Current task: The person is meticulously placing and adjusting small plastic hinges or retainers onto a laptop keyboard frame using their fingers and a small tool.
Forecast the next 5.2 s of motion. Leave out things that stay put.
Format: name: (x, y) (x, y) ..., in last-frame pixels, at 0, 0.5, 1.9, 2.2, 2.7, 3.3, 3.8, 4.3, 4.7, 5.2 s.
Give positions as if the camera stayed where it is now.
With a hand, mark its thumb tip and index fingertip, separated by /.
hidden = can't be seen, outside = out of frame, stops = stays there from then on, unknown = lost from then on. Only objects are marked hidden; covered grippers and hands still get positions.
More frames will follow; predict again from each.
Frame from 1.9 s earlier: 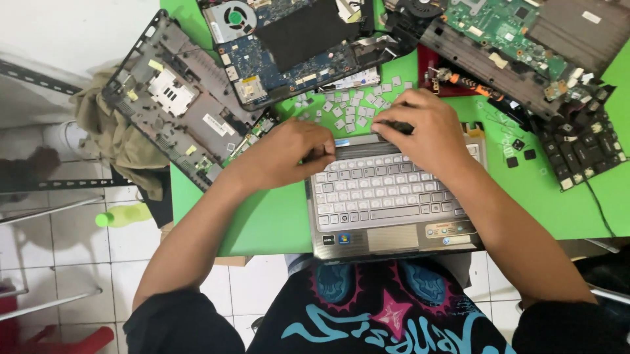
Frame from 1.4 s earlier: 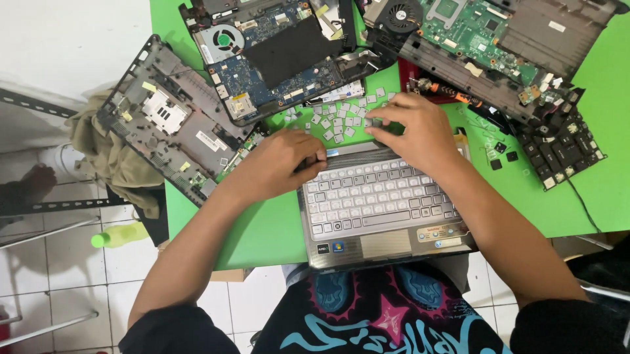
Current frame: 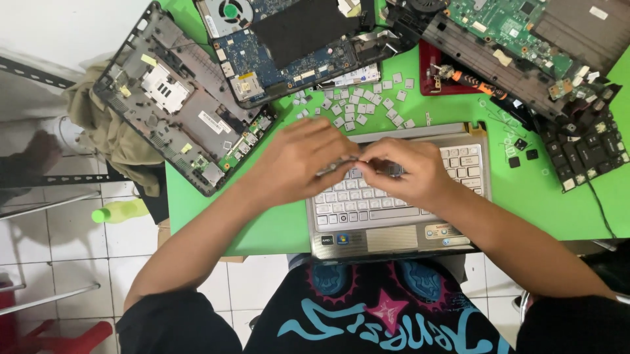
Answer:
small plastic key hinge: (356, 161) (349, 154) (334, 184) (334, 185) (336, 187) (337, 186) (337, 186) (337, 183) (339, 183) hidden
left hand: (356, 164)/(352, 160) (351, 150)/(350, 149) (328, 183)/(327, 171) (330, 189)/(329, 171) (333, 191)/(332, 169) (335, 189)/(331, 168) (338, 190)/(333, 170) stops
right hand: (360, 163)/(361, 161) (362, 161)/(354, 157) (343, 198)/(346, 195) (342, 198)/(347, 196) (340, 198)/(348, 197) (341, 199)/(348, 200) (344, 199)/(349, 200) (341, 201)/(351, 201) (341, 198)/(349, 197) (344, 193)/(345, 192)

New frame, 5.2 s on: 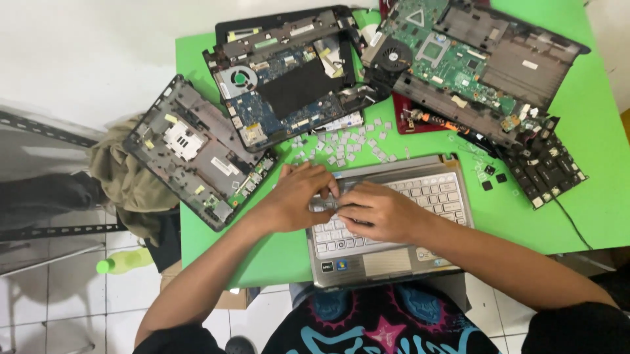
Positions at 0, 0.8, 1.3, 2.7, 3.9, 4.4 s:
silver laptop base with keyboard: (388, 222) (388, 222) (388, 222) (443, 186) (388, 230) (389, 225)
left hand: (332, 216)/(332, 198) (337, 221)/(330, 199) (336, 216)/(334, 196) (366, 217)/(379, 187) (325, 164)/(319, 143) (322, 155)/(319, 140)
right hand: (339, 219)/(340, 218) (342, 222)/(350, 220) (398, 129)/(392, 131) (465, 124)/(471, 127) (364, 191)/(379, 183) (362, 183)/(377, 172)

